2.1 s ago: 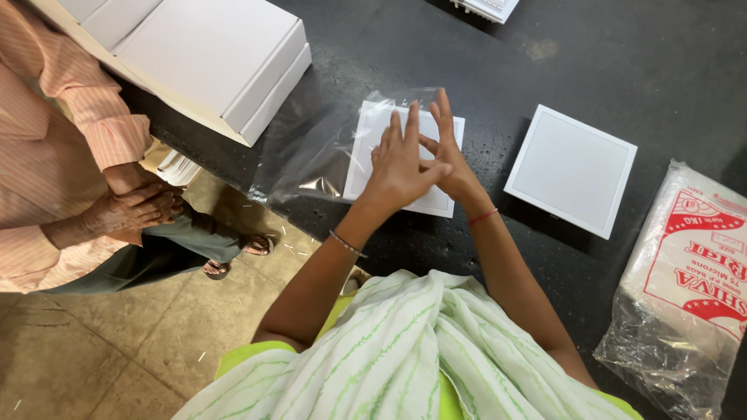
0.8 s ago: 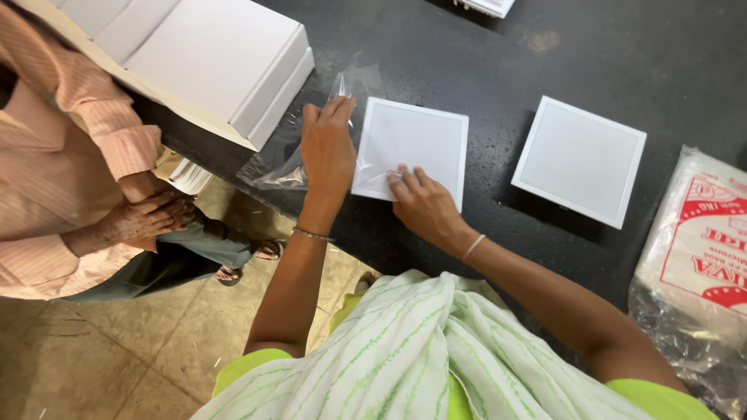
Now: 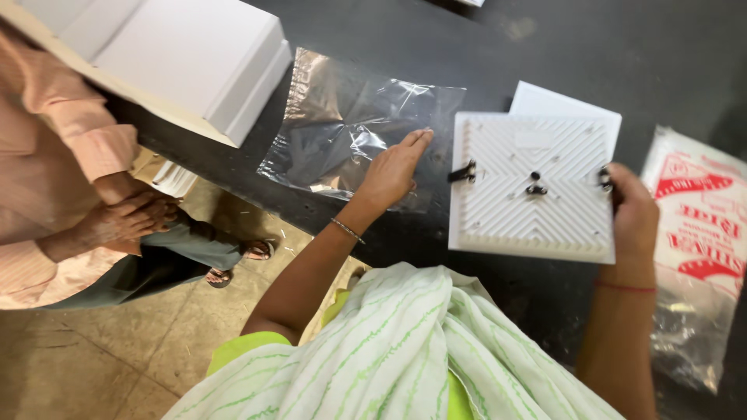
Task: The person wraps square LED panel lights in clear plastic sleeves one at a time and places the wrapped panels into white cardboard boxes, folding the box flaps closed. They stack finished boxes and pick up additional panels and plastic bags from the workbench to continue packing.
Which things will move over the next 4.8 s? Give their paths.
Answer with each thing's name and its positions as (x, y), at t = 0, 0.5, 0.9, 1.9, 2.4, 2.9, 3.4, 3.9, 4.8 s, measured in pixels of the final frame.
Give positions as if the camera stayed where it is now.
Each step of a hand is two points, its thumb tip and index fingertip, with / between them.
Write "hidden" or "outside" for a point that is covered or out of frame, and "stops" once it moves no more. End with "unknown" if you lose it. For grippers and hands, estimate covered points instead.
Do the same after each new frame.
square white LED panel: (535, 187) (504, 209) (495, 197) (439, 190) (432, 163) (466, 128) (506, 251) (505, 257) (508, 269)
clear plastic sleeve: (356, 128) (365, 160) (358, 166) (446, 183) (443, 173) (476, 139) (512, 227) (505, 245) (512, 260)
left hand: (407, 183)/(428, 133) (413, 216)/(451, 164) (406, 228)/(438, 170) (488, 241)/(539, 206) (372, 206)/(400, 163) (429, 157)/(433, 135) (474, 199)/(472, 197) (497, 170)/(491, 160) (513, 218)/(521, 189)
right hand: (617, 170)/(601, 167) (576, 205)/(565, 200) (562, 192)/(551, 191) (501, 209)/(488, 198) (475, 186)/(467, 173) (633, 175)/(595, 156) (548, 207)/(521, 213) (523, 224)/(505, 207) (529, 210)/(518, 211)

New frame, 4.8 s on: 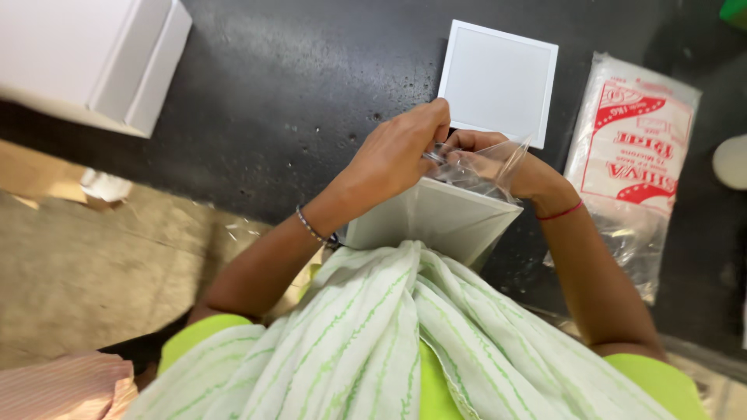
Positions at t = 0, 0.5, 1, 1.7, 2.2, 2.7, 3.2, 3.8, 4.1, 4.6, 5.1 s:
square white LED panel: (434, 217) (430, 209) (433, 212) (421, 211) (309, 72) (290, 51) stops
clear plastic sleeve: (439, 208) (432, 201) (433, 208) (421, 204) (309, 72) (291, 54) stops
clear plastic sleeve: hidden hidden hidden hidden hidden hidden hidden (604, 292) (640, 372) (491, 243) (309, 206)
left hand: (433, 167)/(433, 137) (436, 143)/(441, 132) (465, 164)/(475, 165) (427, 177)/(418, 152) (289, 148)/(285, 112) (368, 188)/(380, 171) (492, 290)/(509, 280) (558, 339)/(596, 328) (539, 284)/(546, 280) (407, 173)/(413, 164) (390, 147)/(388, 120)
right hand: (450, 157)/(442, 159) (462, 156)/(452, 159) (465, 165)/(452, 167) (439, 179)/(441, 169) (355, 86)/(365, 80) (446, 215)/(438, 209) (537, 259)/(555, 250) (549, 357)/(551, 349) outside (598, 246)/(623, 245) (386, 160)/(412, 131)

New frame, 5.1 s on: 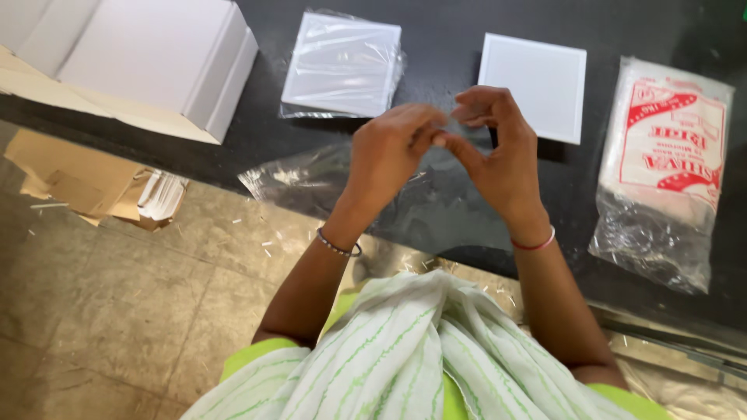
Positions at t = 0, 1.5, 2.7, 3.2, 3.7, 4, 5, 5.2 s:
square white LED panel: (532, 86) (532, 86) (532, 86) (532, 86) (556, 56) (576, 139) (505, 209) (514, 204)
clear plastic sleeve: (373, 187) (414, 169) outside (377, 94) (376, 104) (396, 112) (431, 188) (466, 172)
left hand: (444, 133)/(444, 109) (324, 70)/(340, 106) (297, 66)/(298, 18) (361, 141)/(379, 108) (389, 142)/(416, 94) (421, 162)/(445, 104) (509, 236)/(529, 189) (519, 232)/(548, 187)
right hand: (445, 140)/(469, 113) (489, 136)/(480, 146) (442, 3)/outside (487, 128)/(478, 121) (561, 81)/(560, 66) (662, 116)/(647, 128) (570, 203)/(559, 201) (572, 211)/(562, 211)

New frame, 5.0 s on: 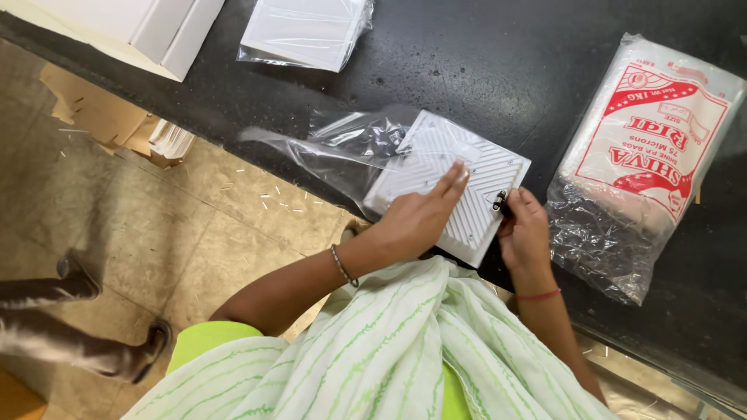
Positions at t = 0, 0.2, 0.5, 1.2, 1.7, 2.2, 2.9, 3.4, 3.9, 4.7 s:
square white LED panel: (448, 187) (457, 182) (461, 173) (405, 162) (446, 131) (417, 113) (402, 81) (431, 93) (426, 70) (380, 147)
clear plastic sleeve: (356, 152) (391, 139) (419, 140) (359, 137) (440, 126) (417, 111) (416, 88) (446, 118) (455, 91) (411, 144)
left hand: (430, 213)/(458, 167) (437, 210)/(472, 166) (443, 220)/(490, 184) (400, 178)/(451, 142) (404, 194)/(458, 165) (378, 200)/(427, 173) (386, 195)/(441, 169) (360, 145)/(387, 86) (408, 104)/(411, 72) (370, 74)/(378, 77)
right hand: (515, 190)/(504, 186) (515, 199)/(505, 197) (519, 205)/(514, 195) (471, 188)/(465, 173) (493, 181)/(495, 170) (460, 156)/(463, 143) (457, 132)/(461, 120) (474, 142)/(478, 128) (602, 111)/(605, 87) (439, 119)/(424, 124)

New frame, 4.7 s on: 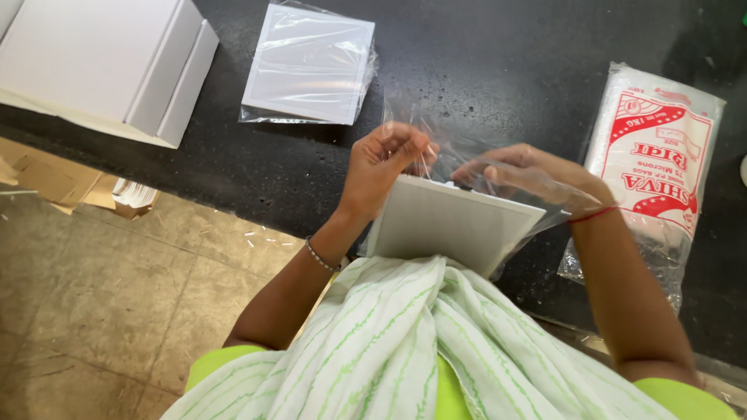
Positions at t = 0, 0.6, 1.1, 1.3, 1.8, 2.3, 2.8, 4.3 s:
square white LED panel: (308, 64) (308, 64) (308, 64) (308, 64) (308, 64) (308, 64) (308, 64) (393, 57)
square white LED panel: (453, 224) (452, 229) (457, 235) (456, 233) (454, 229) (454, 234) (453, 229) (540, 86)
clear plastic sleeve: (309, 66) (309, 66) (309, 66) (309, 66) (309, 66) (309, 66) (309, 66) (392, 59)
clear plastic sleeve: (461, 204) (464, 220) (465, 229) (462, 227) (459, 224) (455, 229) (453, 224) (540, 86)
left hand: (419, 143)/(423, 142) (442, 168)/(455, 159) (461, 198)/(465, 172) (463, 192)/(458, 173) (448, 181)/(460, 183) (486, 202)/(504, 204) (449, 188)/(461, 189) (355, 79)/(345, 47)
right hand: (487, 176)/(461, 176) (474, 191)/(460, 184) (474, 183)/(468, 199) (476, 182)/(459, 189) (468, 179)/(460, 187) (479, 196)/(473, 197) (469, 181)/(457, 188) (550, 119)/(544, 113)

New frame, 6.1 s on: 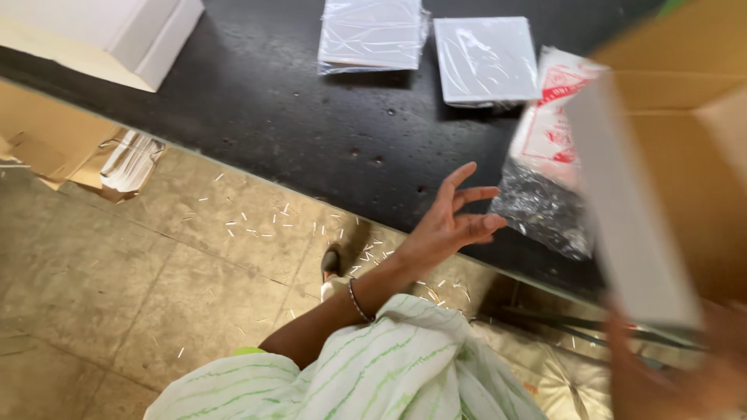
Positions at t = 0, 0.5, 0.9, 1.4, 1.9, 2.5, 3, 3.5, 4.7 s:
square white LED panel: (371, 26) (371, 26) (367, 23) outside (374, 98) (333, 103) (333, 103) hidden hidden
clear plastic sleeve: (372, 29) (372, 29) (370, 24) outside (372, 100) (333, 105) (333, 105) hidden hidden
white cardboard box: hidden (261, 100) (182, 100) (211, 88) (336, 93) (333, 96) (336, 98) (345, 117) outside
left hand: (481, 217)/(461, 166) (233, 164)/(205, 132) (144, 157)/(130, 126) (191, 144)/(173, 110) (288, 120)/(285, 95) (256, 7)/outside outside (271, 118)/(286, 106) outside

